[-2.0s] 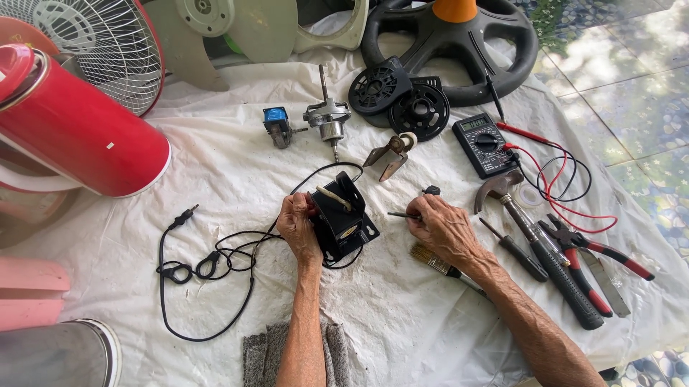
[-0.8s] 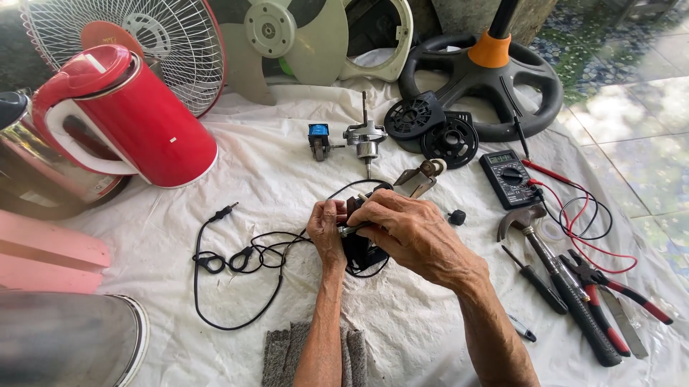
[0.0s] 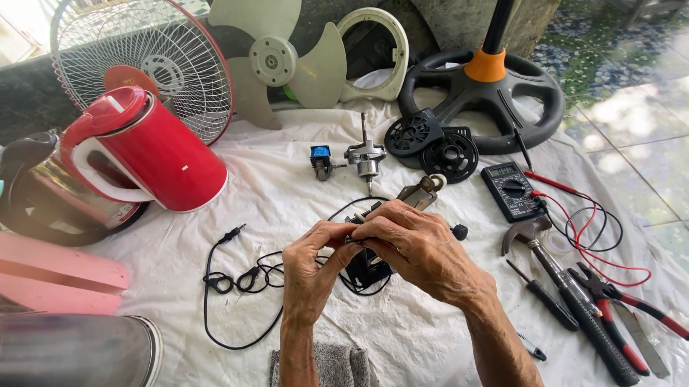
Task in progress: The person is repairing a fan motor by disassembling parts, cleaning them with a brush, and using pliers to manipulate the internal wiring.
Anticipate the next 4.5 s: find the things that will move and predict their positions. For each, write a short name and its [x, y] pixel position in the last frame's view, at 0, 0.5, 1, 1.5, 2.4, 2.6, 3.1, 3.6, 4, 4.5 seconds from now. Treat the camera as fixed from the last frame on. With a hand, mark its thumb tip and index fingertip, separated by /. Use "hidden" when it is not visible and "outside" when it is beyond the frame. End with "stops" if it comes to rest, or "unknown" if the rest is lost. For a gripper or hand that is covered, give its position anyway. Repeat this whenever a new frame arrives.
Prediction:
black metal mounting bracket with power cord: [367, 261] [367, 261] [363, 250] [373, 246] [382, 249] [387, 250] [390, 247] [384, 247] [381, 250] [379, 249]
long metal bolt: [350, 239] [335, 245] [343, 242] [370, 234] stops
left hand: [361, 243]/[361, 230] [326, 249]/[321, 246] [336, 248]/[334, 251] [358, 240]/[357, 240] [360, 247]/[356, 245] [356, 248]/[352, 240] [352, 244]/[345, 236] [359, 244]/[352, 240] [360, 243]/[351, 244] [361, 242]/[356, 239]
right hand: [364, 239]/[356, 235] [388, 230]/[379, 205] [387, 237]/[377, 210] [388, 224]/[378, 211] [403, 226]/[380, 218] [389, 223]/[389, 231] [404, 220]/[389, 221] [402, 216]/[380, 201] [396, 224]/[376, 210] [385, 216]/[382, 204]

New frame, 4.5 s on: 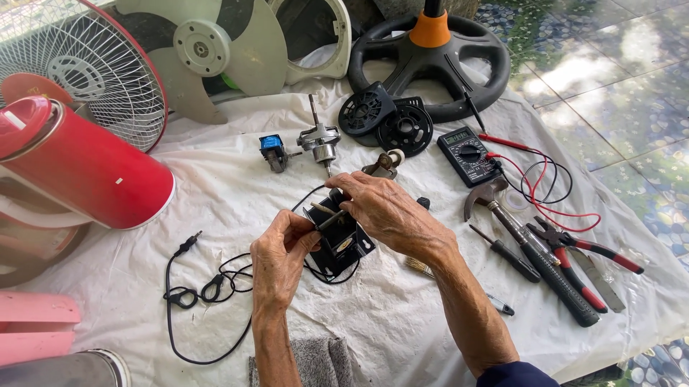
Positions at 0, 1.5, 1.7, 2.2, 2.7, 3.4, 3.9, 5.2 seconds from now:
black metal mounting bracket with power cord: [339, 236] [341, 238] [341, 238] [341, 238] [341, 238] [356, 238] stops
small metal nut: hidden hidden hidden [419, 206] [416, 206] [356, 202] [355, 209] hidden
left hand: [321, 231]/[315, 229] [331, 235]/[319, 193] [337, 240]/[329, 201] [335, 240]/[332, 205] [330, 239]/[309, 203] [353, 239]/[356, 198] [362, 223]/[352, 207] [352, 231]/[352, 210]
right hand: [340, 202]/[335, 189] [368, 189]/[358, 171] [410, 204]/[407, 200] [430, 205]/[424, 190] [414, 206]/[418, 201] [357, 202]/[355, 197] [353, 209]/[349, 204] [357, 212]/[355, 206]

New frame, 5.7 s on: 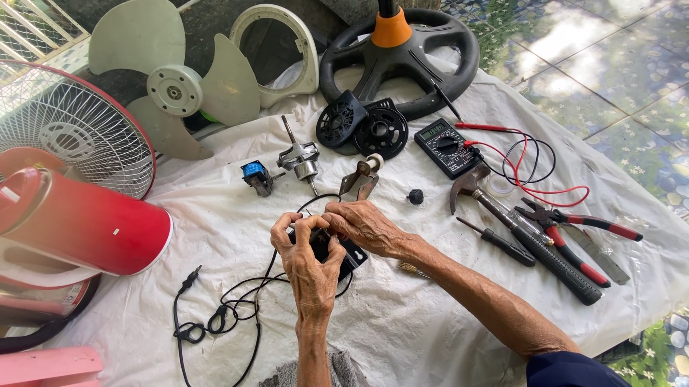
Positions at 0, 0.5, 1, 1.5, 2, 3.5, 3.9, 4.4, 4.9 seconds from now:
right hand: [326, 215]/[340, 228] [340, 224]/[334, 229] [353, 224]/[338, 239] [331, 233]/[323, 224] [325, 228]/[323, 226] [326, 229]/[324, 226] [320, 226]/[327, 227] [324, 227]/[323, 226] [321, 227]/[324, 222]

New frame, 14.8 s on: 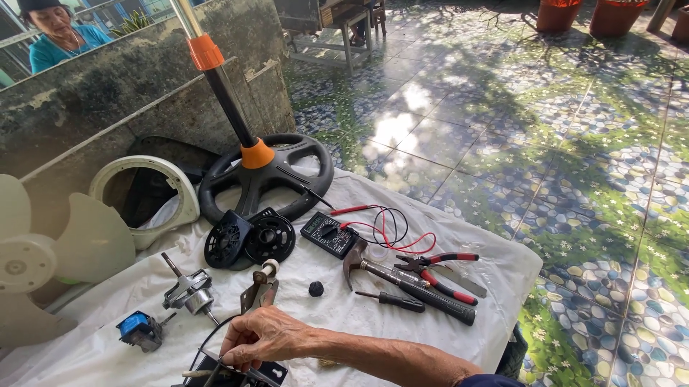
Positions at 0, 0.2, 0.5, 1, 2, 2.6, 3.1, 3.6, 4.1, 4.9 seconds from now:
small black knob: [315, 289] [315, 289] [315, 289] [315, 289] [315, 289] [315, 288] [295, 328] [297, 317] stops
small paintbrush: [328, 362] [328, 362] [328, 362] [328, 362] [328, 362] [328, 362] [328, 362] [328, 362] [346, 344] hidden
right hand: [223, 360]/[225, 357] [224, 359]/[224, 356] [225, 353]/[228, 353] [226, 354]/[234, 357] [291, 283]/[289, 284] [316, 297]/[310, 285] [300, 336]/[287, 325] [327, 313]/[322, 303] [375, 347]/[368, 338] [295, 328]/[287, 320]

